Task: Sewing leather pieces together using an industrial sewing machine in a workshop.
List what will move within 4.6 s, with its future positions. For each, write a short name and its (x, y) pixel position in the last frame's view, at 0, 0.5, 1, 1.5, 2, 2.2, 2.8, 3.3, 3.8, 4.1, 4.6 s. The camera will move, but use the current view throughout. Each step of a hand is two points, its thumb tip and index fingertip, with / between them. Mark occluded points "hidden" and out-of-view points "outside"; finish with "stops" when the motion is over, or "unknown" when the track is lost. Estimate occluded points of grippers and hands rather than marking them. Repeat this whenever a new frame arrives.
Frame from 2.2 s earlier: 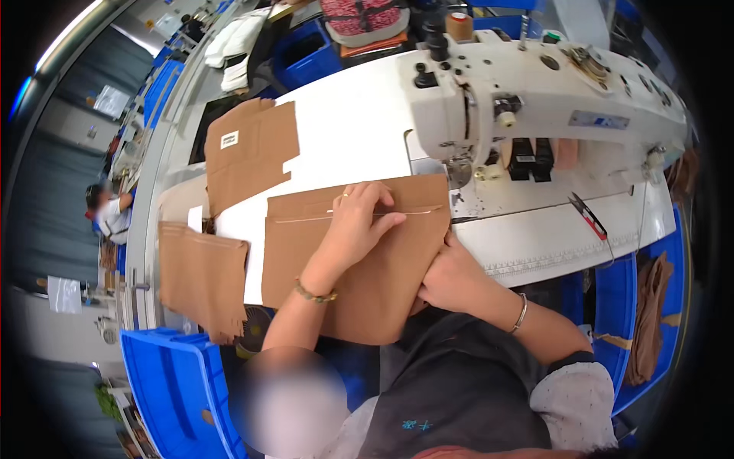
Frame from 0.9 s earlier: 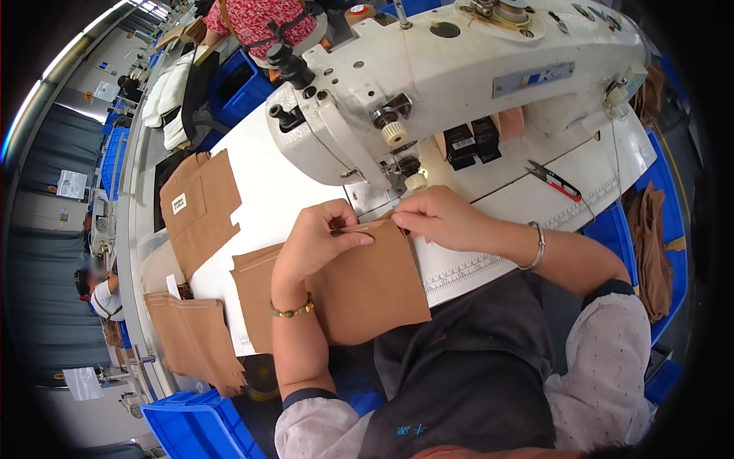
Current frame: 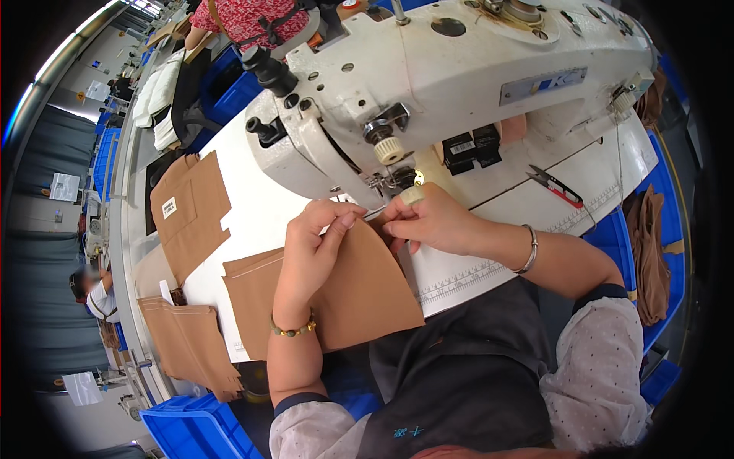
brown fabric pouch with zipper: (333, 289) (332, 293) (328, 298) (327, 298) (326, 298) (327, 297) (326, 299) (290, 309) (329, 291) stops
left hand: (353, 218)/(359, 213) (369, 227)/(365, 226) (369, 232)/(363, 236) (370, 233)/(360, 236) (373, 240)/(363, 242) (376, 240)/(363, 241) (371, 238)/(370, 233) (244, 241)/(247, 243) (372, 205)/(371, 208) (373, 203)/(374, 206) (374, 203)/(375, 201)
right hand: (386, 227)/(375, 229) (384, 235)/(385, 241) (384, 237)/(399, 243) (382, 231)/(386, 239) (383, 247)/(393, 251) (385, 246)/(394, 251) (385, 249)/(388, 248) (318, 325)/(336, 322) (427, 237)/(429, 230) (408, 231)/(407, 227) (410, 228)/(402, 221)

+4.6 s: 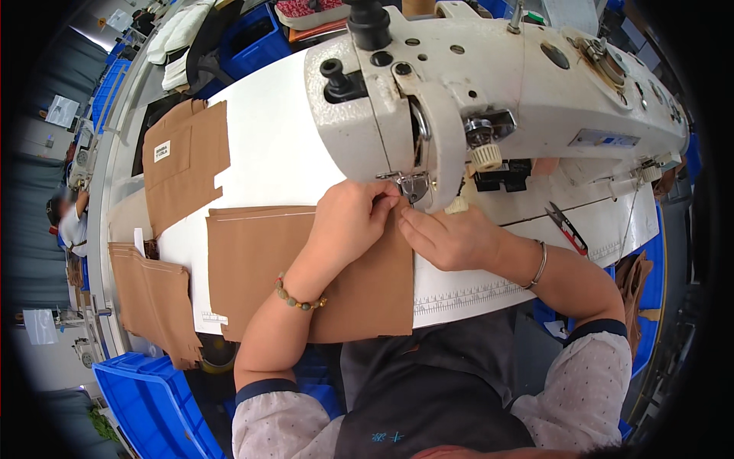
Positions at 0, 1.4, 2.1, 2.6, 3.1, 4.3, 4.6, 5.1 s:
brown fabric pouch with zipper: (319, 273) (332, 268) (333, 269) (323, 265) (316, 256) (309, 250) stops
black barcode label: (490, 178) (490, 178) (490, 178) (490, 178) (490, 178) (499, 147) (494, 167) (415, 250)
left hand: (390, 196)/(390, 194) (383, 182)/(384, 166) (366, 194)/(354, 185) (393, 242)/(402, 216) (389, 228)/(401, 210) (452, 248)/(452, 231) (440, 226)/(447, 221) (412, 237)/(419, 233)
right hand: (421, 232)/(415, 222) (423, 215)/(408, 205) (424, 262)/(416, 253) (422, 272)/(419, 258) (420, 244)/(425, 236) (487, 196)/(483, 177) (485, 200)/(487, 195) (521, 173)/(517, 166)

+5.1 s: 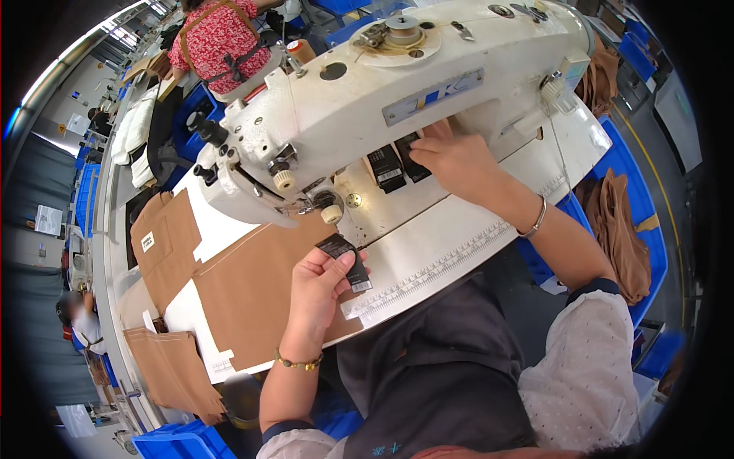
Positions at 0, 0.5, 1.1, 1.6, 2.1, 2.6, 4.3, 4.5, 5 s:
black barcode label: (344, 262) (369, 256) (332, 242) (330, 241) (329, 258) (327, 338) (331, 247) stops
black printed label: (413, 158) (358, 241) (332, 239) (328, 238) (325, 255) (322, 335) hidden hidden hidden
left hand: (344, 252)/(352, 247) (368, 261)/(376, 256) (322, 256)/(314, 245) (325, 252)/(321, 242) (342, 258)/(335, 253) (347, 338)/(339, 335) (326, 239)/(322, 240) stops
right hand: (428, 160)/(422, 156) (384, 297)/(387, 291) (362, 237)/(360, 227) (362, 236)/(360, 227) (361, 251)/(360, 245) (370, 287)/(357, 284) (358, 227)/(369, 221) (360, 237)/(356, 228) (365, 234)/(365, 230)

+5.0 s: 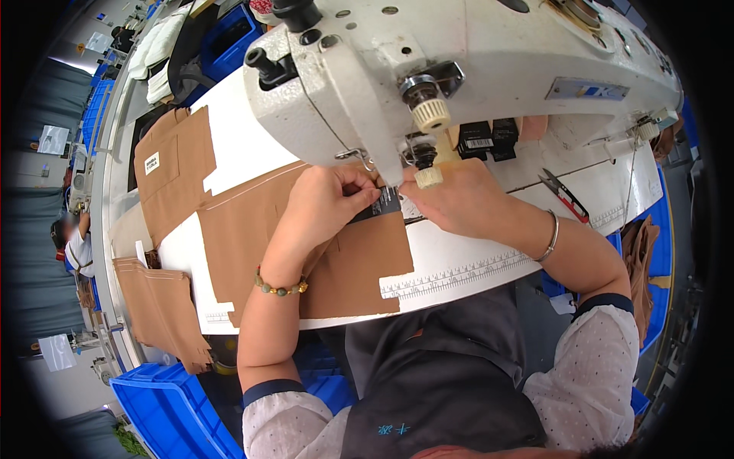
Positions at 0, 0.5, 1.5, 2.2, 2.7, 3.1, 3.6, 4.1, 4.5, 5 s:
brown fabric pouch with zipper: (307, 247) (308, 245) (294, 247) (295, 245) (296, 246) (297, 244) (290, 226) (289, 224) (289, 225) (277, 208)
black barcode label: (378, 204) (356, 206) (392, 191) hidden hidden hidden hidden hidden hidden hidden
left hand: (372, 192)/(368, 191) (342, 215)/(314, 194) (378, 243)/(361, 227) (362, 241)/(382, 207) (374, 230)/(387, 205) (381, 254)/(397, 212) (369, 219)/(382, 180) (372, 236)/(381, 222) (374, 240)/(387, 229) (365, 216)/(383, 200)
right hand: (421, 200)/(422, 196) (413, 219)/(414, 215) (413, 220)/(416, 216) (415, 220)/(411, 213) (416, 221)/(419, 217) (417, 218)/(406, 210) (420, 196)/(421, 192) (417, 198)/(423, 195) (425, 235)/(403, 234) (413, 207)/(412, 203)

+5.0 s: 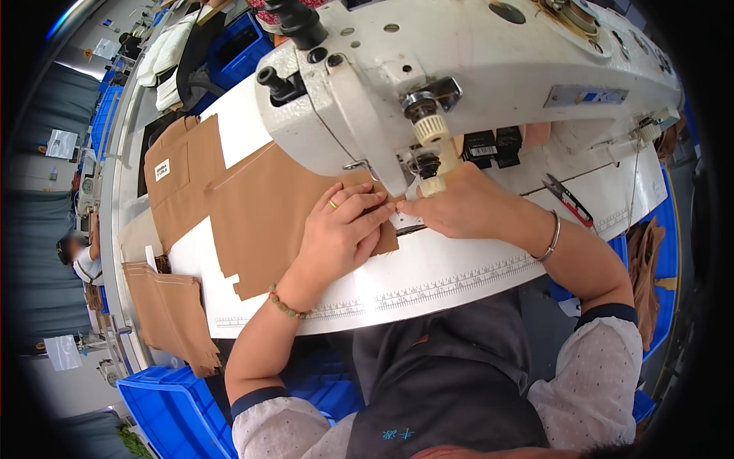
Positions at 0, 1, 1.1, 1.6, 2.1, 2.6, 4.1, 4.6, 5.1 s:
brown fabric pouch with zipper: (287, 216) (267, 205) (284, 228) (333, 272) (334, 261) (334, 258) (337, 257) (344, 261) (356, 269)
left hand: (373, 223)/(390, 208) (340, 193)/(339, 175) (345, 205)/(339, 181) (364, 205)/(352, 194) (379, 197)/(357, 185) (372, 197)/(359, 196) (432, 346)/(411, 295) (403, 357)/(416, 347) (417, 359)/(421, 359)
right hand: (419, 215)/(418, 210) (409, 243)/(401, 239) (410, 250)/(402, 244) (412, 258)/(408, 250) (411, 255)/(398, 244) (411, 256)/(394, 247) (429, 331)/(445, 325) (428, 338)/(423, 331) (441, 368)/(435, 371)

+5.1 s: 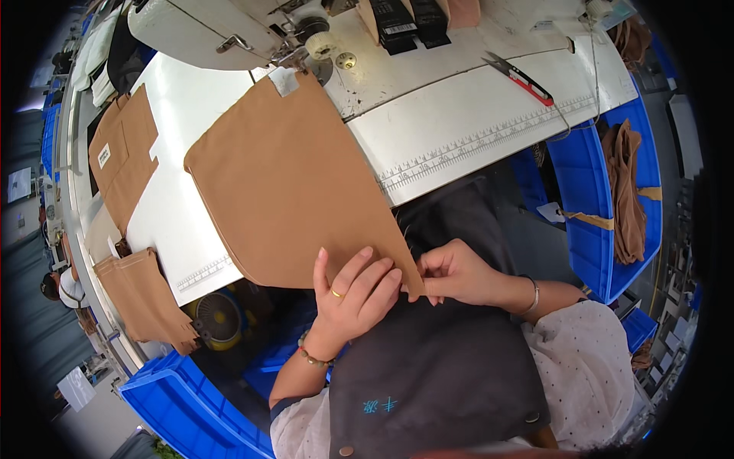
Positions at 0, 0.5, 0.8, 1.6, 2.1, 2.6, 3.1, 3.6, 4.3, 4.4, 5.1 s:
brown fabric pouch with zipper: (296, 189) (290, 188) (290, 192) (293, 191) (287, 210) (284, 190) (272, 168) (260, 154) (243, 140) (244, 137) (218, 125)
left hand: (386, 280)/(389, 279) (378, 284)/(387, 277) (378, 293)/(392, 283) (248, 286)/(251, 280) (248, 281)/(261, 283) (241, 262)/(246, 271) (224, 224)/(220, 234) (205, 184)/(197, 197) (190, 142)/(181, 143) (203, 132)/(193, 123) (298, 136)/(313, 115)
right hand: (414, 285)/(409, 291) (413, 289)/(410, 297) (416, 297)/(414, 299) (420, 284)/(418, 283) (422, 290)/(419, 283) (420, 261)/(416, 251) (401, 219)/(405, 212) (371, 177)/(374, 170) (336, 122)/(342, 118) (335, 118)/(339, 115) (360, 122)/(345, 118)

